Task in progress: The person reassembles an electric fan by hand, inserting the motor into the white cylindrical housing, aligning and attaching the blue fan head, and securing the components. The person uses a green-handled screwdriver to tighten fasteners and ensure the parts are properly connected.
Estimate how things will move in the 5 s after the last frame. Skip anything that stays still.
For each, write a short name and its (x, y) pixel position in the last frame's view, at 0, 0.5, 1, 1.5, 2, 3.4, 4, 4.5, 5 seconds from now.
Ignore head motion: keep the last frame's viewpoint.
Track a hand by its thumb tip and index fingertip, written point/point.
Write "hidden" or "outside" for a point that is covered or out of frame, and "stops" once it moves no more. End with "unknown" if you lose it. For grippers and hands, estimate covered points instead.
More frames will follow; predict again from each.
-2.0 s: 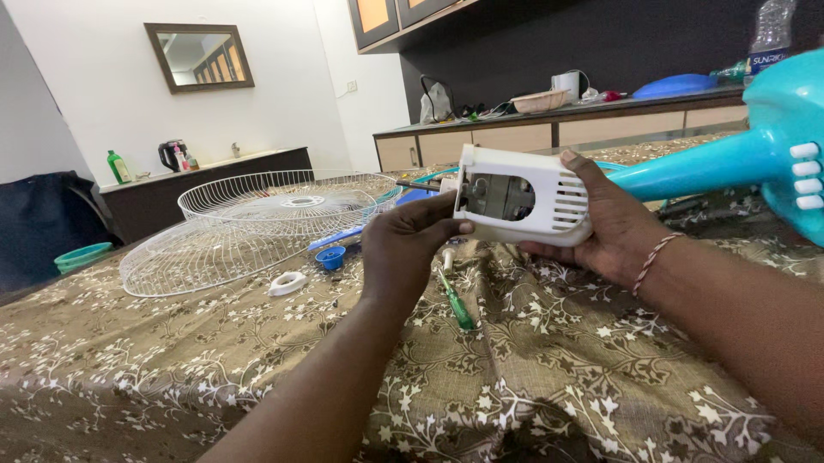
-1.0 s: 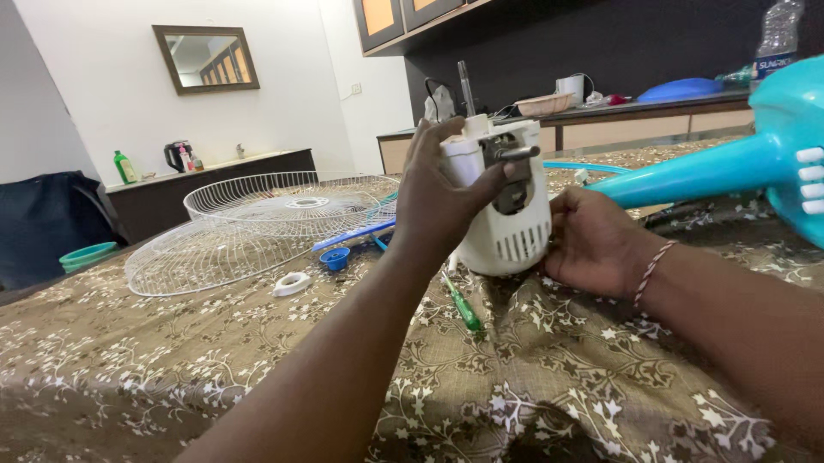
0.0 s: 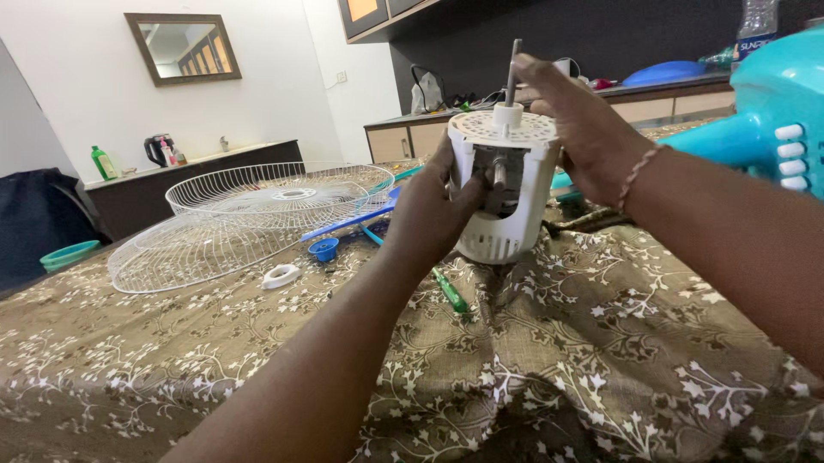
white fan motor housing: (502, 188) (491, 196) (488, 198) (485, 197) (477, 200) (460, 189) (464, 192) stops
turquoise fan base with neck: (760, 129) (760, 129) (760, 129) (760, 129) (760, 129) (777, 132) (776, 140) stops
left hand: (485, 182)/(452, 123) (457, 179)/(446, 139) (448, 174)/(442, 161) (457, 195)/(440, 149) (433, 137)/(454, 147) (479, 131)/(398, 146) (483, 132)/(401, 148) stops
right hand: (528, 69)/(532, 92) (470, 115)/(472, 128) (454, 128)/(470, 130) (453, 127)/(463, 131) (444, 131)/(446, 133) (634, 117)/(623, 82) (618, 136)/(619, 120) (616, 132)/(620, 113) (603, 146)/(599, 127)

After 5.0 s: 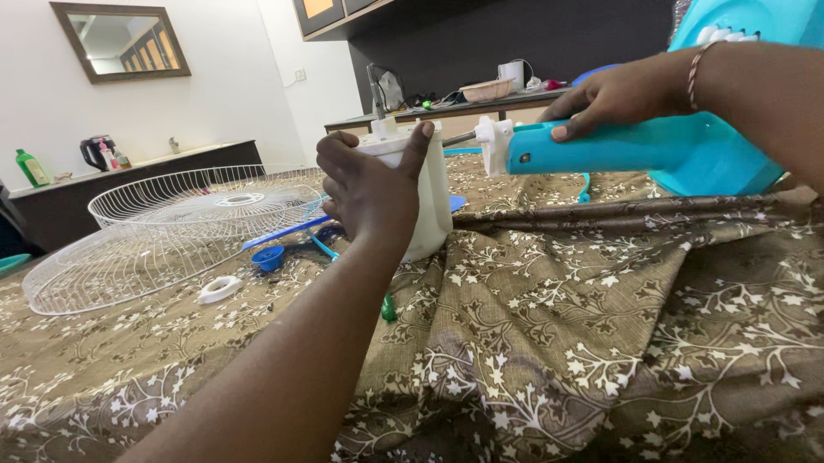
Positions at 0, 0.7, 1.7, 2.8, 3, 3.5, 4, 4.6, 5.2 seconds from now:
turquoise fan base with neck: (695, 139) (708, 138) (709, 107) (694, 118) (699, 112) (687, 103) (678, 117) (679, 114) (705, 120)
left hand: (430, 128)/(351, 144) (436, 128)/(354, 140) (437, 136)/(359, 140) (436, 158)/(356, 138) (432, 156)/(350, 137) (425, 155)/(345, 141) (430, 157)/(348, 138) stops
right hand: (548, 142)/(546, 123) (524, 169)/(537, 132) (537, 177)/(527, 132) (725, 106)/(811, 41) (737, 83)/(808, 22) (727, 70)/(793, 10) (707, 83)/(752, 64) (705, 78)/(741, 53) (566, 111)/(578, 101)

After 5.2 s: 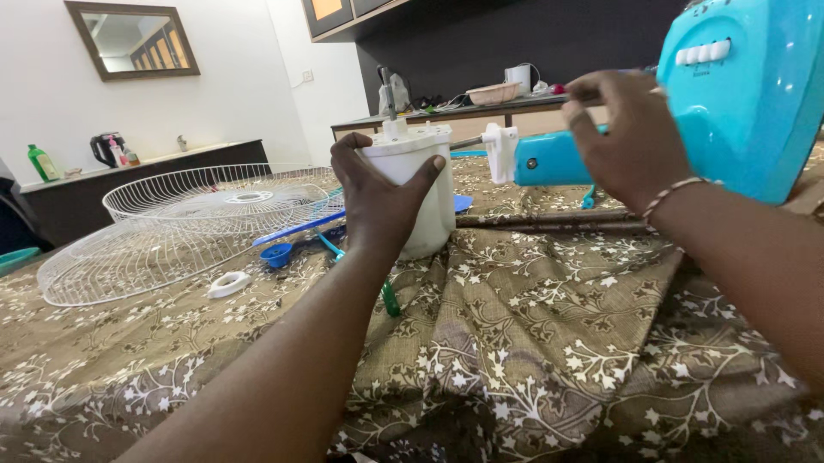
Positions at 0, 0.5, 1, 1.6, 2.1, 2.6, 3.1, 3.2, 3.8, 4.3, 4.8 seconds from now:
white fan motor housing: (416, 193) (410, 192) (407, 192) (419, 189) (423, 194) (423, 188) (411, 192) (406, 190) (401, 186) (409, 189) (437, 185)
turquoise fan base with neck: (708, 129) (691, 130) (697, 125) (688, 133) (673, 136) (681, 138) (653, 141) stops
left hand: (439, 164)/(363, 143) (435, 165)/(355, 145) (426, 164)/(351, 147) (445, 162)/(364, 138) (453, 170)/(374, 138) (445, 189)/(375, 134) (381, 211)/(361, 191) (360, 224)/(344, 212) (294, 234)/(275, 201) (275, 259)/(267, 246) (362, 258)/(362, 244)
right hand: (572, 117)/(583, 107) (500, 138)/(497, 125) (477, 139)/(480, 125) (483, 179)/(497, 113) (502, 210)/(507, 149) (519, 201)/(520, 129) (453, 184)/(452, 100) (431, 196)/(428, 114) (426, 218)/(412, 138) (435, 216)/(434, 140) (449, 168)/(511, 147)

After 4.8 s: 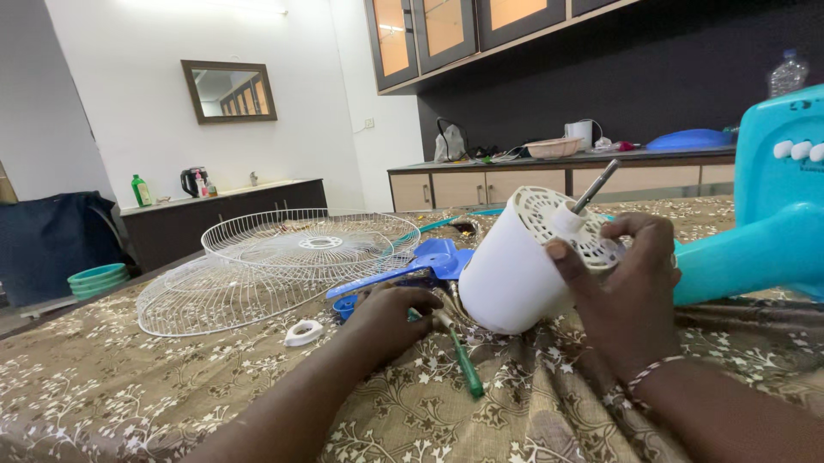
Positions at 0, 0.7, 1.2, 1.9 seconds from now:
white fan motor housing: (530, 261) (551, 288) (561, 327) (551, 309)
turquoise fan base with neck: (779, 231) (814, 230) outside (779, 209)
small white plastic knob: (442, 318) (449, 315) (444, 254) (453, 240)
left hand: (438, 324)/(437, 307) (441, 322)/(434, 307) (445, 267)/(445, 271) (464, 258)/(452, 266)
right hand: (549, 248)/(613, 227) (615, 284)/(609, 236) (643, 386)/(638, 287) (730, 249)/(780, 280)

